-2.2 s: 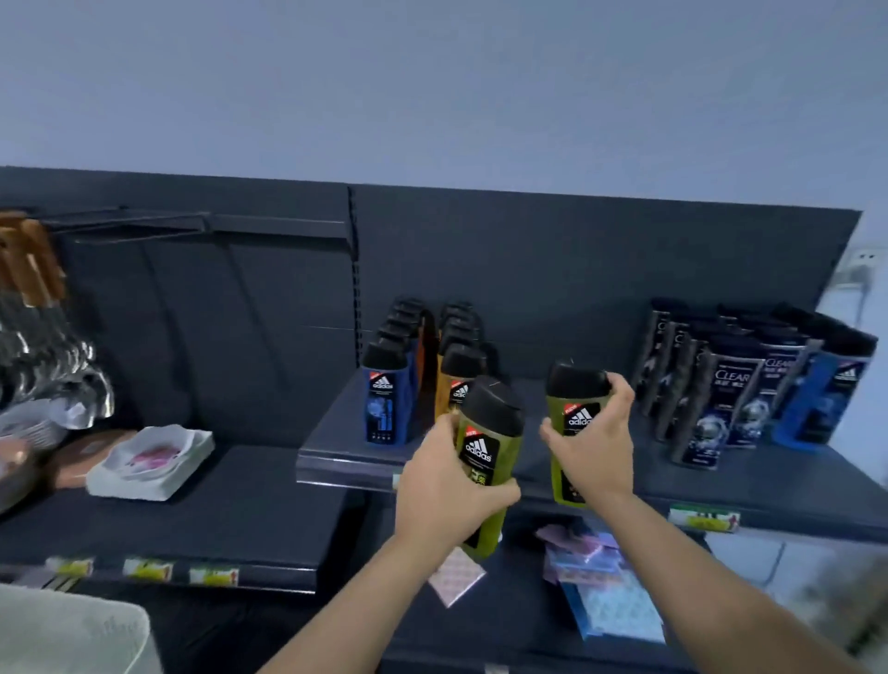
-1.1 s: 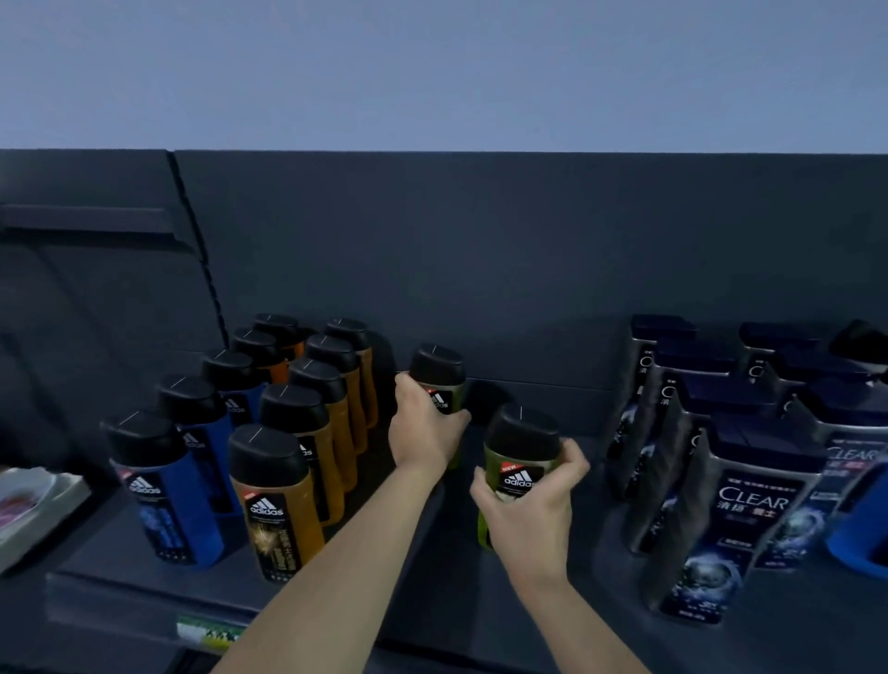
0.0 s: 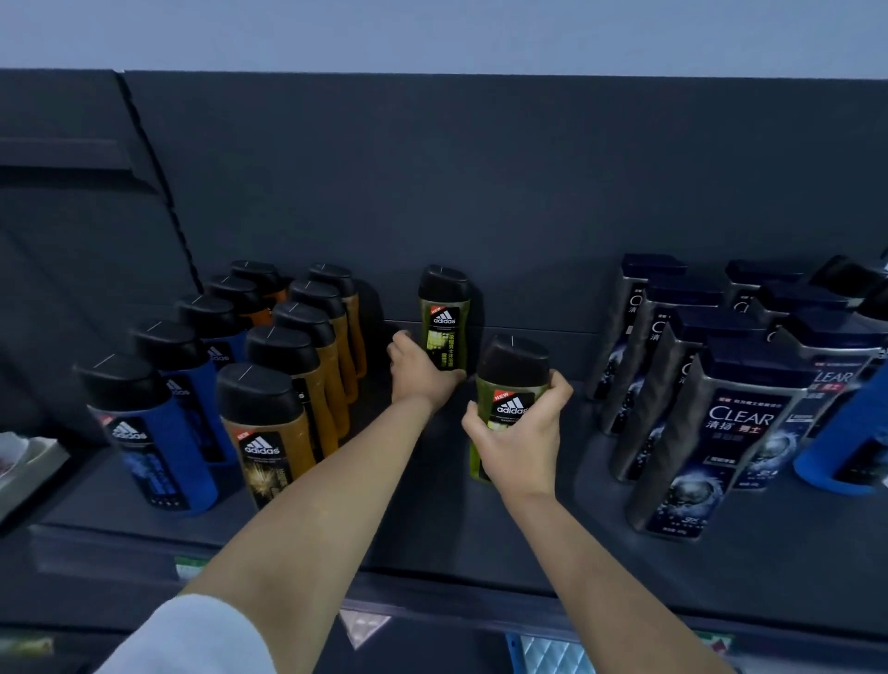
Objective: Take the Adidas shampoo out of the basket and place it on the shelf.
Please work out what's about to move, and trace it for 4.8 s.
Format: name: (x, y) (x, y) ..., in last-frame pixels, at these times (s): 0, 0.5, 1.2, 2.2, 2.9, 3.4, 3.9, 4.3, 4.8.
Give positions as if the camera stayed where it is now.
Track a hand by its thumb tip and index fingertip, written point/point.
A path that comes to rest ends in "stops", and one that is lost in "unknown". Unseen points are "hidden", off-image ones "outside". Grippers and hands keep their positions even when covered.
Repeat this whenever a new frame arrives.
green Adidas shampoo bottle: (444, 325) (437, 296) stops
green Adidas shampoo bottle: (506, 407) (507, 408) (471, 389) (435, 351) (429, 344) (430, 347) (420, 359) stops
left hand: (463, 371)/(409, 333) (466, 448)/(472, 378) (471, 436)/(439, 351) (473, 372)/(407, 325) (463, 359)/(410, 325) (457, 394)/(398, 337) (390, 564)/(346, 460) outside outside
right hand: (470, 407)/(535, 371) (465, 409)/(534, 371) (441, 409)/(492, 358) (475, 317)/(448, 314) (463, 317)/(438, 321) (496, 345)/(482, 337) (402, 473)/(420, 431) outside outside

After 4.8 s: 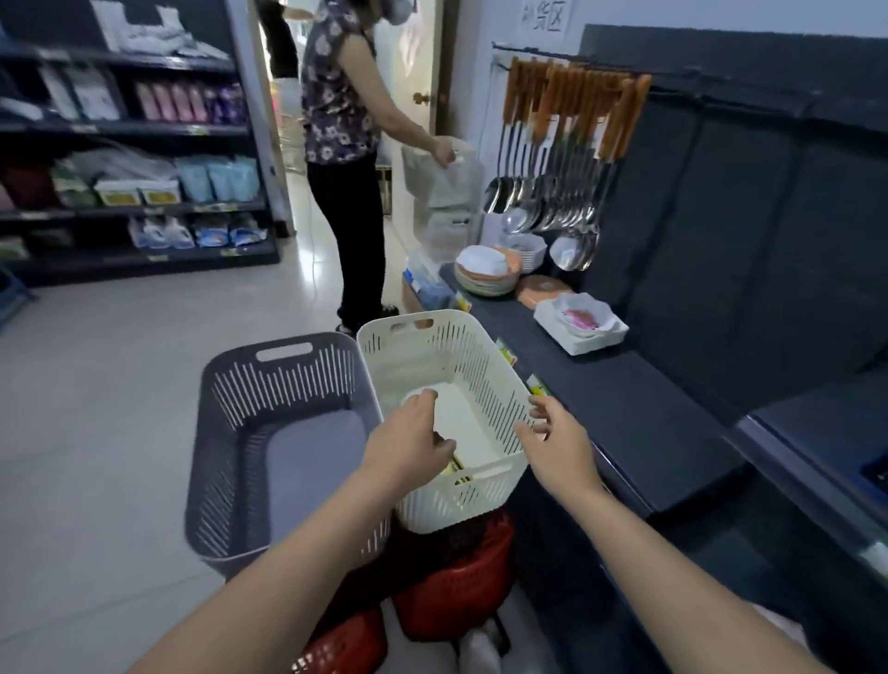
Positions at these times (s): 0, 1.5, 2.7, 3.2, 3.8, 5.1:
green Adidas shampoo bottle: (452, 467) (447, 479) (483, 406) (760, 566) outside outside
left hand: (453, 434)/(434, 395) (477, 458)/(409, 438) (497, 400)/(488, 375) (827, 600)/(825, 534) outside outside
right hand: (516, 422)/(526, 398) (455, 401)/(462, 427) (512, 358)/(495, 379) (869, 521)/(799, 516) outside outside

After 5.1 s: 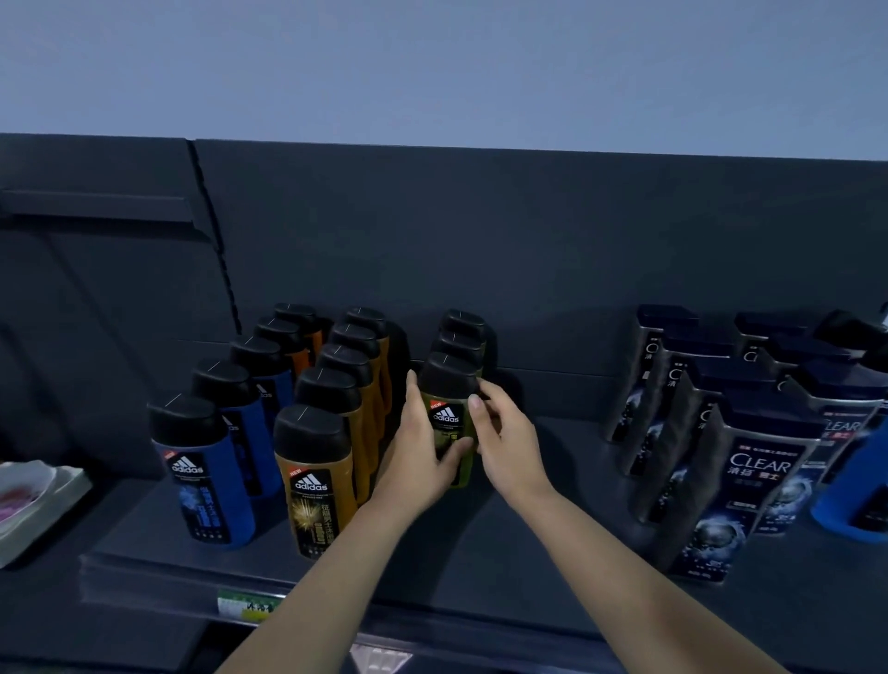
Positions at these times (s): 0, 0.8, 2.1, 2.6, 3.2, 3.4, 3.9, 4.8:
left hand: (473, 441)/(417, 362) (475, 474)/(410, 373) (468, 445)/(424, 377) (336, 527)/(340, 519) (312, 527)/(310, 470) (311, 530)/(304, 472) (451, 571)/(444, 571) outside
right hand: (472, 398)/(466, 380) (477, 382)/(470, 414) (512, 368)/(494, 374) (411, 433)/(404, 431) (324, 526)/(330, 482) (333, 532)/(345, 473) (553, 570)/(555, 534) outside

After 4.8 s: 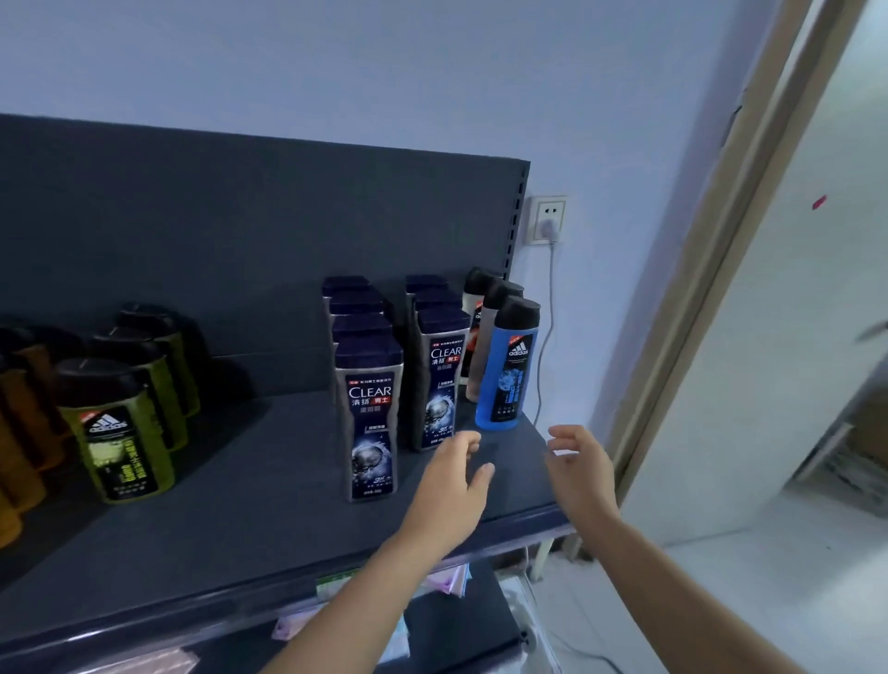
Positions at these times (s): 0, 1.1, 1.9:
left hand: (487, 458)/(480, 429) (504, 395)/(482, 375) (505, 399)/(483, 376)
right hand: (551, 455)/(547, 435) (523, 384)/(519, 397) (525, 386)/(520, 406)

